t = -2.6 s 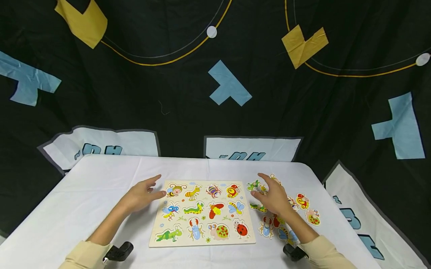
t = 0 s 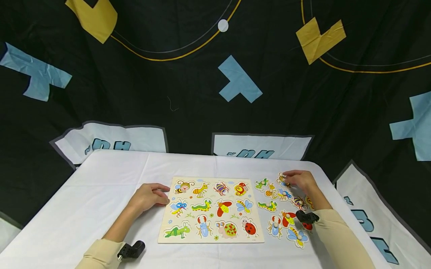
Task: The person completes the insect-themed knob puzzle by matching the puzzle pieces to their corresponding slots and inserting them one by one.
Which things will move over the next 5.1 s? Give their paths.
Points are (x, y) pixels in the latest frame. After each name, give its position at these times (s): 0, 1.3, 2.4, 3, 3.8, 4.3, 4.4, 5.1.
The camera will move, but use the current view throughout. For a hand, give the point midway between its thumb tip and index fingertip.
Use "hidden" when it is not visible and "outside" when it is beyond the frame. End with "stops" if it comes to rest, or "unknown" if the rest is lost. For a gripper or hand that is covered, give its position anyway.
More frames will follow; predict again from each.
bee puzzle piece: (284, 181) (283, 181) (283, 179) (278, 178) (262, 178) (250, 180) (247, 180) (230, 180)
right hand: (278, 176) (277, 180) (278, 177) (272, 175) (257, 175) (246, 177) (244, 176) (227, 177)

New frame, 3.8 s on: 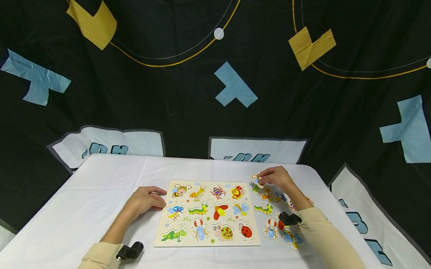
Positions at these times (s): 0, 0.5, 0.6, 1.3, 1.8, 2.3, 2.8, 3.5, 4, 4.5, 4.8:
bee puzzle piece: (258, 181) (246, 182) (243, 183) (227, 183) (215, 183) (205, 186) (195, 188) (185, 190) (178, 190) stops
right hand: (253, 177) (242, 180) (240, 179) (223, 180) (212, 181) (201, 184) (192, 186) (180, 189) (175, 190) stops

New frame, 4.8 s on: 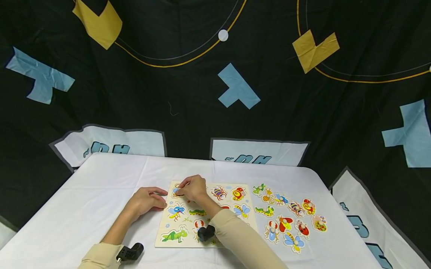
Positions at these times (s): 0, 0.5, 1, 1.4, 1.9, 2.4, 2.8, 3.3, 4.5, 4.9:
right hand: (173, 190) (173, 190) (175, 190) (183, 187) (196, 183) (209, 180) (224, 180) (244, 179) (262, 189) (261, 192)

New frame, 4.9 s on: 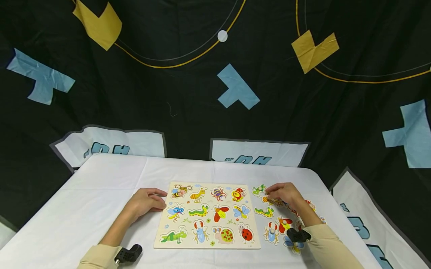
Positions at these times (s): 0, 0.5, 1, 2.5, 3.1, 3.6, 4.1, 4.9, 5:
orange ant puzzle piece: (270, 199) (270, 199) (270, 199) (263, 195) (254, 195) (246, 194) (234, 193) (217, 192) (214, 192)
right hand: (261, 193) (261, 195) (261, 196) (255, 193) (247, 192) (239, 191) (228, 190) (211, 189) (209, 189)

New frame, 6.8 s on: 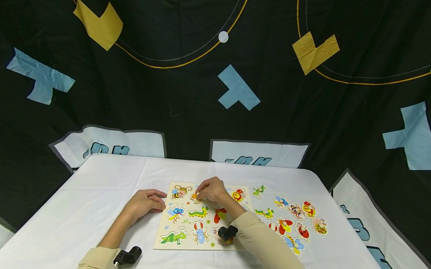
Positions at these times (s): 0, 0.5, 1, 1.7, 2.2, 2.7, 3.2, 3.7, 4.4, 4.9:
right hand: (193, 194) (191, 195) (191, 195) (194, 193) (205, 189) (214, 186) (227, 186) (241, 186) (260, 187) (271, 189)

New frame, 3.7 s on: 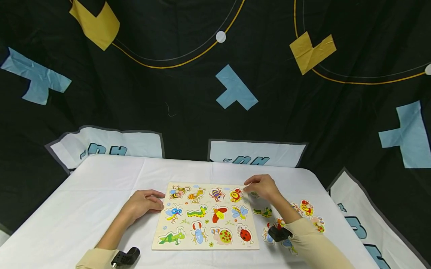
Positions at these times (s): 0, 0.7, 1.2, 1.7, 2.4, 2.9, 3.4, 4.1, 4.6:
right hand: (240, 186) (258, 186) (270, 188) (280, 195) (286, 203) (288, 207) stops

